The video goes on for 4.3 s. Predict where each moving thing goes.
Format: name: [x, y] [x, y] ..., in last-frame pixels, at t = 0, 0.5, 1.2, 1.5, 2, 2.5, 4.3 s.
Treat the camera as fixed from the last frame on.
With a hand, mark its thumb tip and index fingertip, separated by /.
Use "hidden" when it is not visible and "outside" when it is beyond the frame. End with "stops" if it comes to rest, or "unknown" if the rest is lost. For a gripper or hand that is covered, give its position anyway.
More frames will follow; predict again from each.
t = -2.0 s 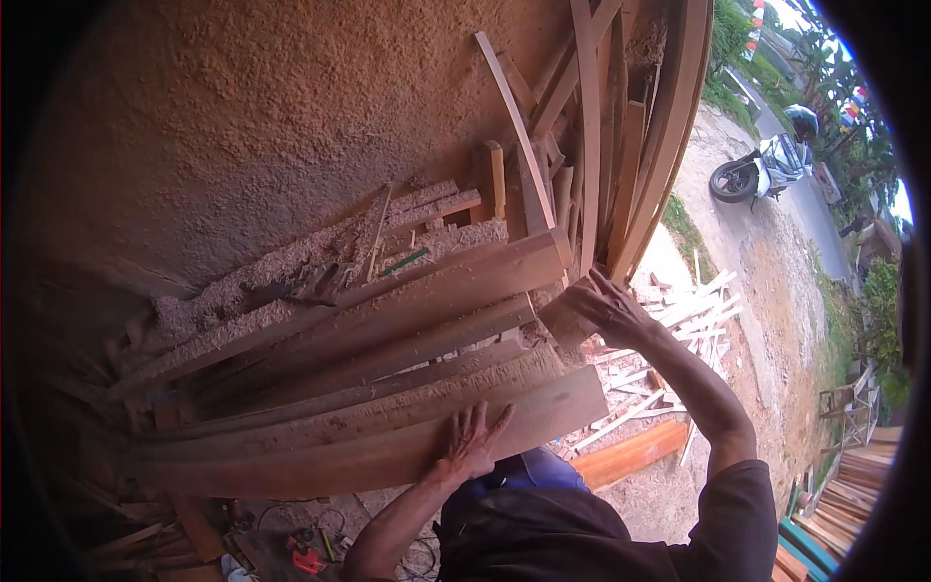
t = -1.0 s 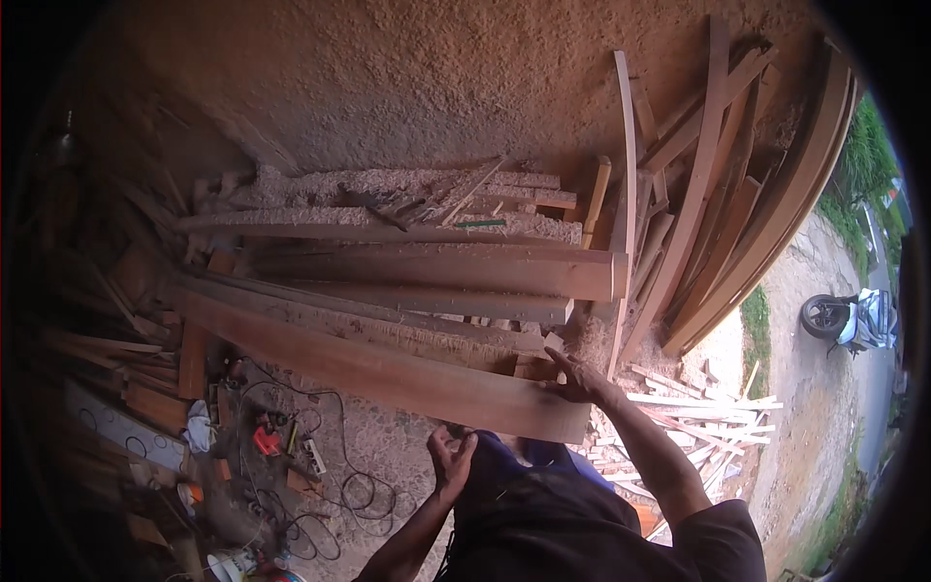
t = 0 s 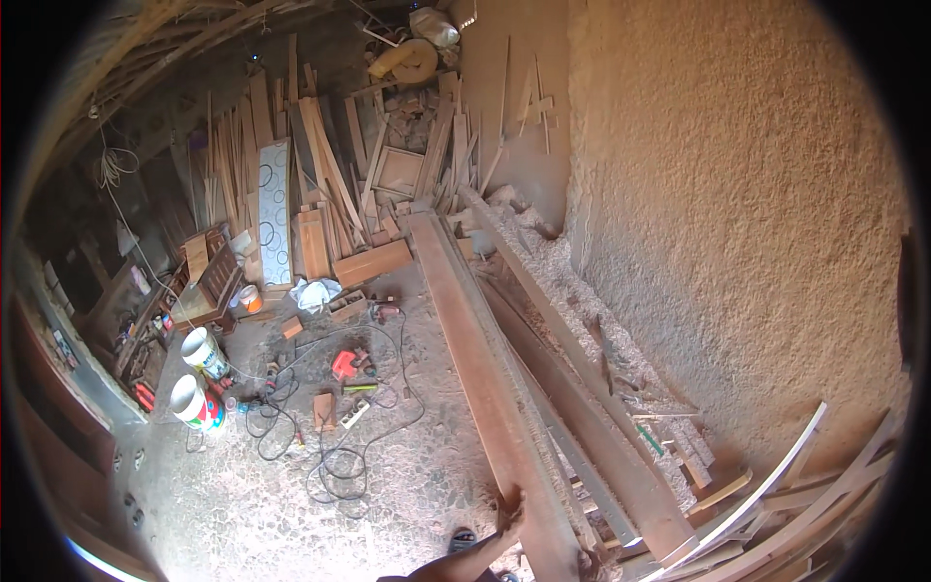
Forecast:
long reddish wooden plank: [483, 378] [484, 382] [501, 418] [491, 422] [486, 403] [463, 350] [438, 241]
left hand: [522, 497]/[507, 492] [522, 494]/[505, 489] [540, 547]/[537, 560] [535, 548]/[532, 557] [543, 550]/[544, 562] [464, 514]/[464, 520] [354, 408]/[354, 419]
right hand: [574, 567]/[582, 550] [574, 560]/[577, 547] [580, 549]/[574, 543] [570, 551]/[573, 540] [577, 549]/[577, 542] [514, 518]/[525, 494] [366, 324]/[369, 326]

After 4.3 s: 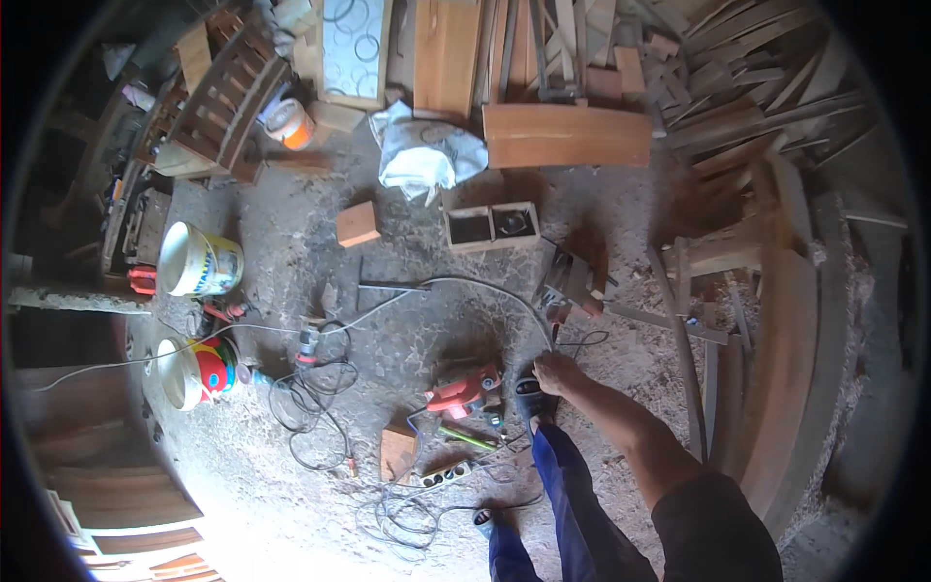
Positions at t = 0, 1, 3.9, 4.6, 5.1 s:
left hand: outside outside/[453, 578] outside outside outside
right hand: [543, 379]/[546, 379] [572, 329]/[569, 315] outside outside outside

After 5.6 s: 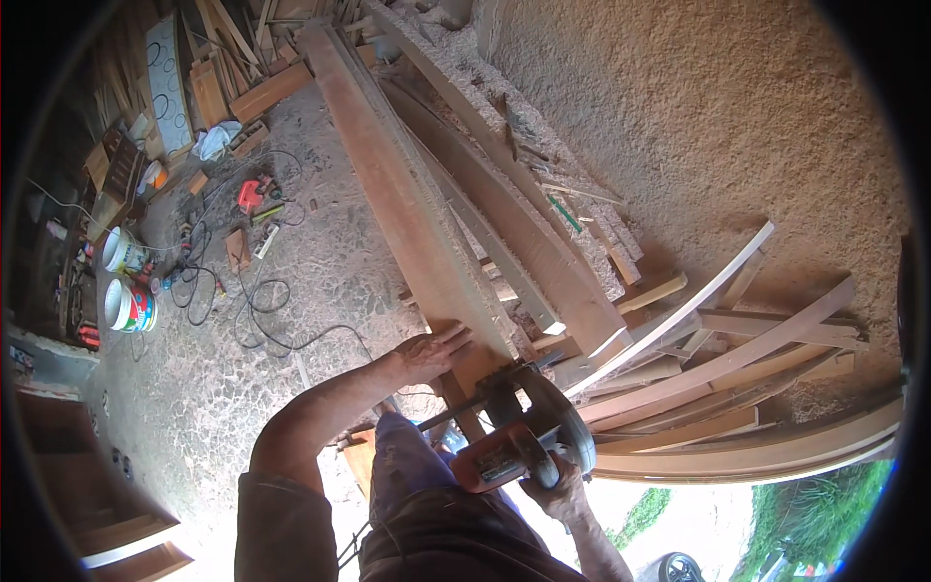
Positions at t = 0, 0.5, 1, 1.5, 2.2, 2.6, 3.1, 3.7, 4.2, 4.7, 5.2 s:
corded circular saw: [519, 426] [509, 408] [501, 386] [488, 363] [471, 329] [453, 307] [438, 287] [422, 255] [420, 238] [415, 228] [426, 219]
left hand: [453, 370]/[472, 340] [446, 353]/[466, 340] [417, 341]/[441, 294] [410, 314]/[431, 276] [399, 306]/[394, 262] [453, 441]/[459, 423] [485, 451]/[492, 433] [422, 408]/[422, 399] [374, 367]/[368, 377] [339, 351]/[343, 360] [329, 325]/[329, 327]
right hand: [524, 483]/[533, 462] [514, 467]/[520, 441] [501, 443]/[508, 421] [483, 412]/[489, 390] [472, 372]/[474, 344] [449, 343]/[453, 322] [435, 316]/[439, 296] [411, 276]/[419, 262] [406, 255]/[407, 230] [383, 242]/[382, 223] [384, 233]/[387, 231]

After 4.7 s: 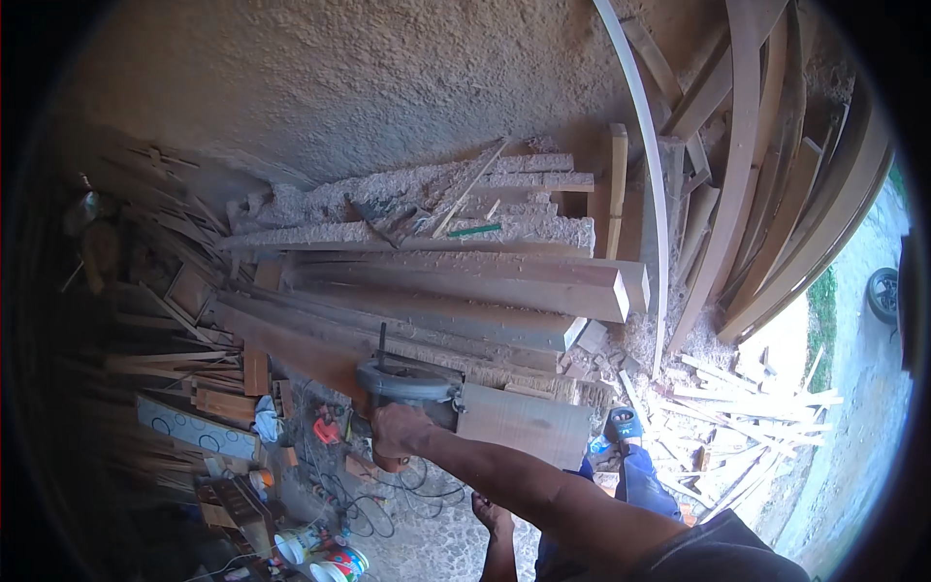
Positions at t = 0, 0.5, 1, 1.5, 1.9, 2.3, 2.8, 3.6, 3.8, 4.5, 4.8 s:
corded circular saw: [407, 393] [408, 375] [380, 393] [377, 379] [363, 366] [349, 362] [335, 351] [317, 343] [312, 341] [297, 332] [300, 325]
left hand: [479, 476]/[486, 479] [454, 469]/[457, 469] [404, 468]/[409, 463] [384, 430]/[394, 422] [367, 418]/[384, 414] [355, 410]/[369, 407] [336, 399]/[352, 396] [318, 385]/[333, 383] [313, 381]/[329, 380] [295, 373]/[311, 372] [287, 372]/[304, 371]
right hand: [397, 432]/[387, 415] [393, 422]/[397, 411] [386, 408]/[376, 387] [376, 399]/[372, 385] [357, 391]/[356, 378] [340, 384]/[337, 370] [330, 370]/[327, 361] [309, 360]/[310, 347] [304, 356]/[304, 348] [282, 350]/[287, 338] [279, 355]/[282, 337]

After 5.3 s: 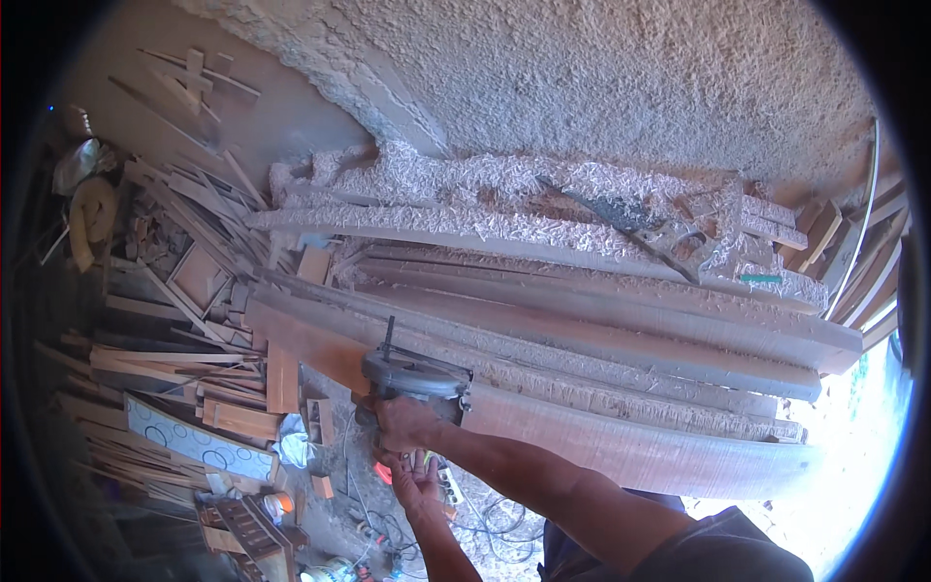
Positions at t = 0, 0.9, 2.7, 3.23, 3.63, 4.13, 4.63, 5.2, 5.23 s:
corded circular saw: [412, 390] [366, 369] [295, 337] [282, 332] [272, 329] [265, 325] [257, 319] [249, 313] [249, 313]
left hand: [386, 459]/[397, 446] [346, 431]/[360, 424] [294, 385]/[308, 382] [281, 375]/[296, 373] [275, 368]/[288, 367] [265, 360]/[278, 359] [258, 353]/[270, 351] [250, 343]/[259, 342] [249, 343]/[259, 342]
right hand: [390, 438]/[373, 408] [343, 413]/[337, 380] [287, 359]/[281, 344] [277, 350]/[274, 336] [265, 345]/[265, 330] [258, 338]/[261, 327] [251, 331]/[255, 321] [241, 321]/[244, 314] [240, 321]/[244, 314]

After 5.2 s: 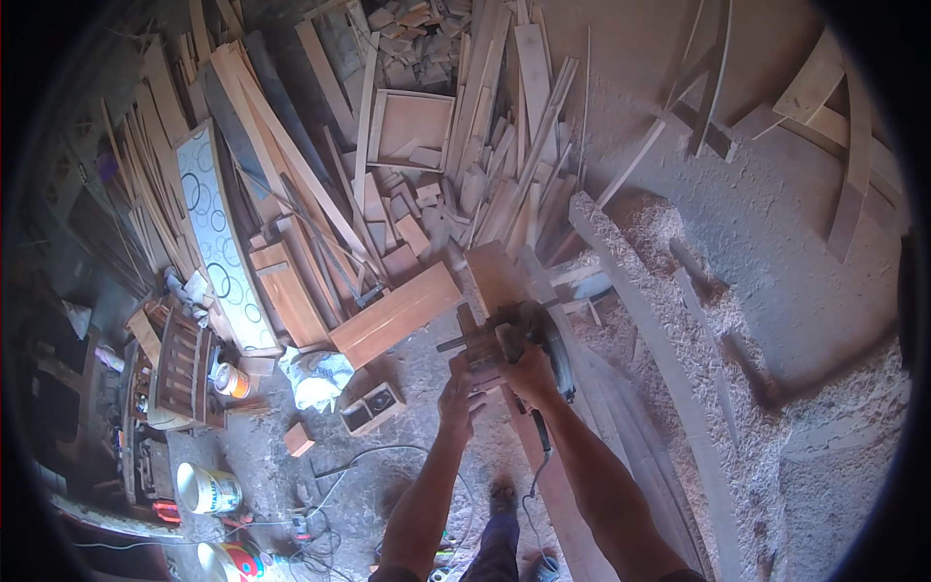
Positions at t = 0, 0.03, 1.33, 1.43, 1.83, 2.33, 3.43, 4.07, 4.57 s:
corded circular saw: [514, 349] [512, 347] [499, 330] [498, 338] [418, 469] [427, 530] [427, 449] [423, 458] [423, 458]
left hand: [467, 376]/[467, 372] [466, 373]/[466, 370] [454, 367]/[458, 350] [449, 388]/[452, 365] [386, 531]/[390, 492] [471, 580]/[461, 575] [466, 576]/[450, 568] [466, 576]/[460, 573] [491, 572]/[487, 556]
right hand: [505, 360]/[511, 346] [503, 357]/[510, 344] [501, 370]/[508, 347] [501, 393]/[508, 367] [431, 523]/[433, 487] [444, 536]/[440, 516] [436, 476]/[437, 472] [410, 524]/[413, 514] [504, 572]/[506, 557]

